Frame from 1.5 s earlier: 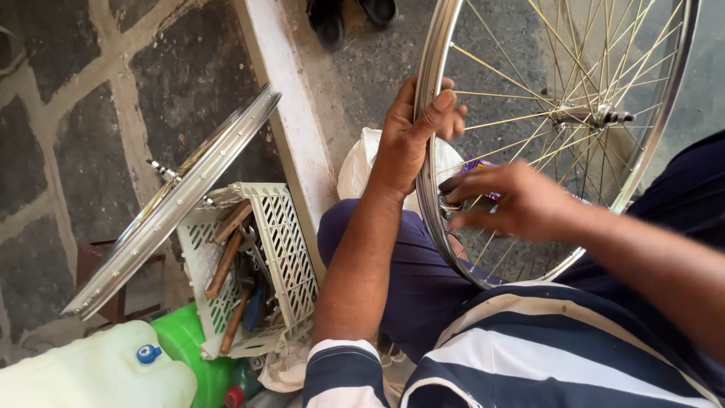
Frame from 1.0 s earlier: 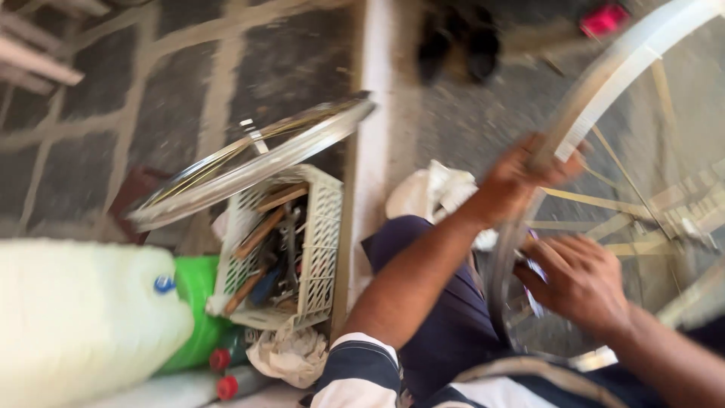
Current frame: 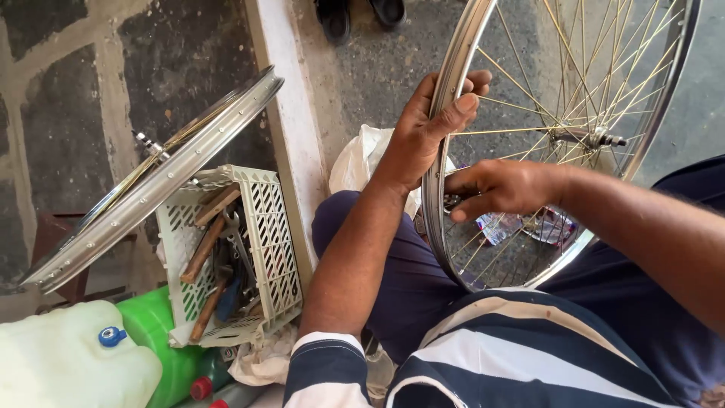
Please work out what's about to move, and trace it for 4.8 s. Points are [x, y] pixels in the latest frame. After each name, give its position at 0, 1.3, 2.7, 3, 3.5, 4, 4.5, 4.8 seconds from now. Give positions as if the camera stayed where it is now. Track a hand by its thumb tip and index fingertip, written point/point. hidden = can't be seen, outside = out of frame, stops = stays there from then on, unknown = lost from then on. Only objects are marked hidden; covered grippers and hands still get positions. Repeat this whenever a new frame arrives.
silver spoked bicycle wheel: [572, 137] [548, 163] [547, 165] [552, 149] [564, 142] [566, 138] [570, 139] [568, 144]
left hand: [467, 102]/[473, 83] [446, 88]/[468, 86] [484, 104]/[483, 78] [465, 117]/[469, 88] [463, 107]/[469, 79] stops
right hand: [452, 220]/[462, 214] [457, 197]/[449, 181] [461, 204]/[463, 194] [452, 215]/[451, 194] [448, 217]/[454, 201] [439, 214]/[446, 196] [448, 209]/[457, 200] [448, 217]/[458, 203]

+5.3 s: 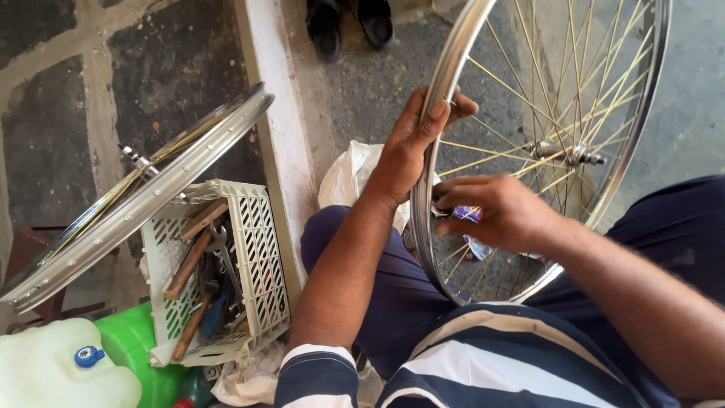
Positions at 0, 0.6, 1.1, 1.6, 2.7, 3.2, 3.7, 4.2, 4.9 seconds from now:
silver spoked bicycle wheel: [553, 152] [556, 156] [552, 154] [549, 156] [538, 150] [539, 150] [534, 147] stops
small round metal spoke wrench: [439, 206] [439, 207] [439, 210] [450, 262] [438, 207] [437, 204] [435, 201] [437, 205] [439, 206]
left hand: [440, 105]/[460, 95] [452, 110]/[460, 85] [458, 115]/[449, 68] [428, 91]/[457, 100] [403, 94]/[444, 134] [398, 92]/[447, 134] [396, 93]/[446, 133] stops
right hand: [443, 228]/[443, 206] [436, 227]/[437, 204] [448, 227]/[445, 217] [460, 272]/[455, 262] [437, 221]/[427, 190] [429, 212]/[435, 208] [443, 216]/[438, 200] [443, 226]/[442, 206] [442, 224]/[442, 206]

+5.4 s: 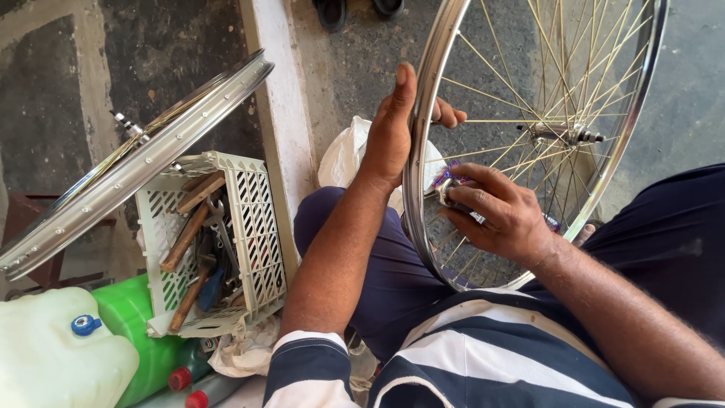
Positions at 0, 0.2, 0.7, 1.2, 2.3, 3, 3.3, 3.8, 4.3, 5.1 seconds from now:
silver spoked bicycle wheel: [546, 133] [550, 132] [551, 131] [552, 134] [532, 158] [527, 169] [529, 168] [530, 168] [532, 155] [555, 148]
small round metal spoke wrench: [446, 193] [451, 191] [451, 192] [439, 195] [442, 201] [444, 205] [445, 206] [452, 199] [429, 208] [435, 206]
left hand: [394, 76]/[435, 115] [394, 75]/[435, 113] [392, 78]/[433, 113] [395, 80]/[437, 114] [424, 79]/[468, 112] [427, 84]/[472, 109] [425, 83]/[470, 113] [425, 82]/[470, 111] [411, 88]/[450, 123] [397, 88]/[435, 129]
right hand: [447, 211]/[453, 192] [452, 206]/[457, 190] [452, 213]/[456, 193] [439, 217]/[442, 197] [447, 220]/[449, 194] [452, 214]/[448, 199] [452, 220]/[447, 203] [462, 210]/[457, 195] [434, 222]/[429, 206] [442, 222]/[436, 202]

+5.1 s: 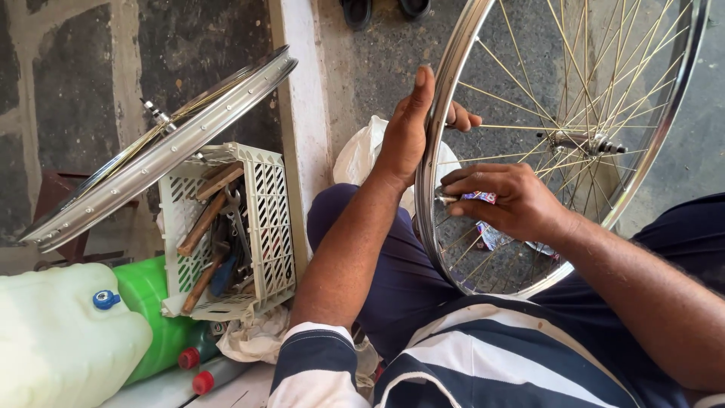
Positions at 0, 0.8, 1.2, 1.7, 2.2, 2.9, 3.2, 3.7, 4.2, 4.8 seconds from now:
left hand: [413, 77]/[449, 120] [413, 78]/[451, 120] [414, 78]/[451, 120] [415, 78]/[452, 119] [418, 78]/[453, 124] [419, 78]/[453, 124] [417, 80]/[454, 126] [426, 83]/[470, 123] [433, 81]/[474, 111] [436, 84]/[466, 119]

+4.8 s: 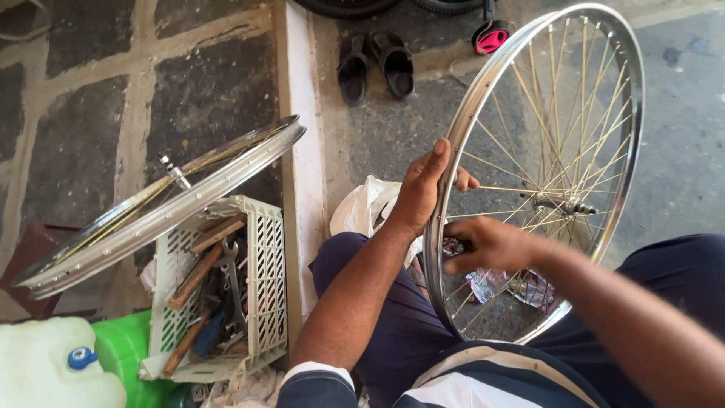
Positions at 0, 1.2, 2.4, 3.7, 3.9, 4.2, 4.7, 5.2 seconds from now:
silver spoked bicycle wheel: [546, 201] [555, 206] [553, 213] [544, 218] [531, 224] [528, 228] [543, 224] [548, 208]
small round metal spoke wrench: [452, 246] [458, 247] [471, 250] [461, 221] stops
left hand: [438, 145]/[461, 175] [471, 171]/[467, 178] [444, 154]/[459, 138] [457, 159]/[468, 155] [469, 167]/[468, 156] [471, 170]/[472, 162] [473, 165]/[474, 159] [447, 159]/[461, 157]
right hand: [449, 265]/[446, 251] [452, 266]/[460, 256] [479, 256]/[464, 237] [452, 242]/[453, 203] [457, 238]/[457, 207] [460, 222]/[466, 216] [458, 239]/[462, 219] [455, 237]/[462, 221]

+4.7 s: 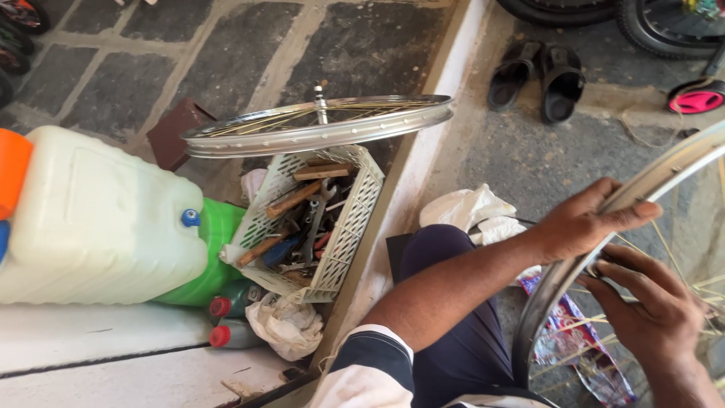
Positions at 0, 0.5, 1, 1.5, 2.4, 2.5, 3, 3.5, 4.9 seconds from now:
silver spoked bicycle wheel: [702, 308] outside outside outside outside outside [700, 325] [699, 325] [711, 338]
small round metal spoke wrench: [596, 266] [606, 264] [619, 263] [616, 265] [595, 262] [588, 265] [604, 269] hidden [601, 295]
left hand: [644, 213]/[636, 209] [620, 195]/[629, 200] [621, 196]/[628, 200] [618, 197]/[628, 201] [610, 195]/[634, 204] [603, 198]/[625, 206] [664, 236]/[661, 184] [671, 222]/[666, 208] [672, 226]/[667, 211]
right hand: [583, 281]/[599, 263] [588, 276]/[609, 263] [604, 278]/[629, 268] [603, 279]/[624, 268] [585, 274]/[587, 246] [582, 279]/[589, 249] [608, 290]/[614, 268] [578, 294]/[595, 278] [601, 311]/[605, 290]

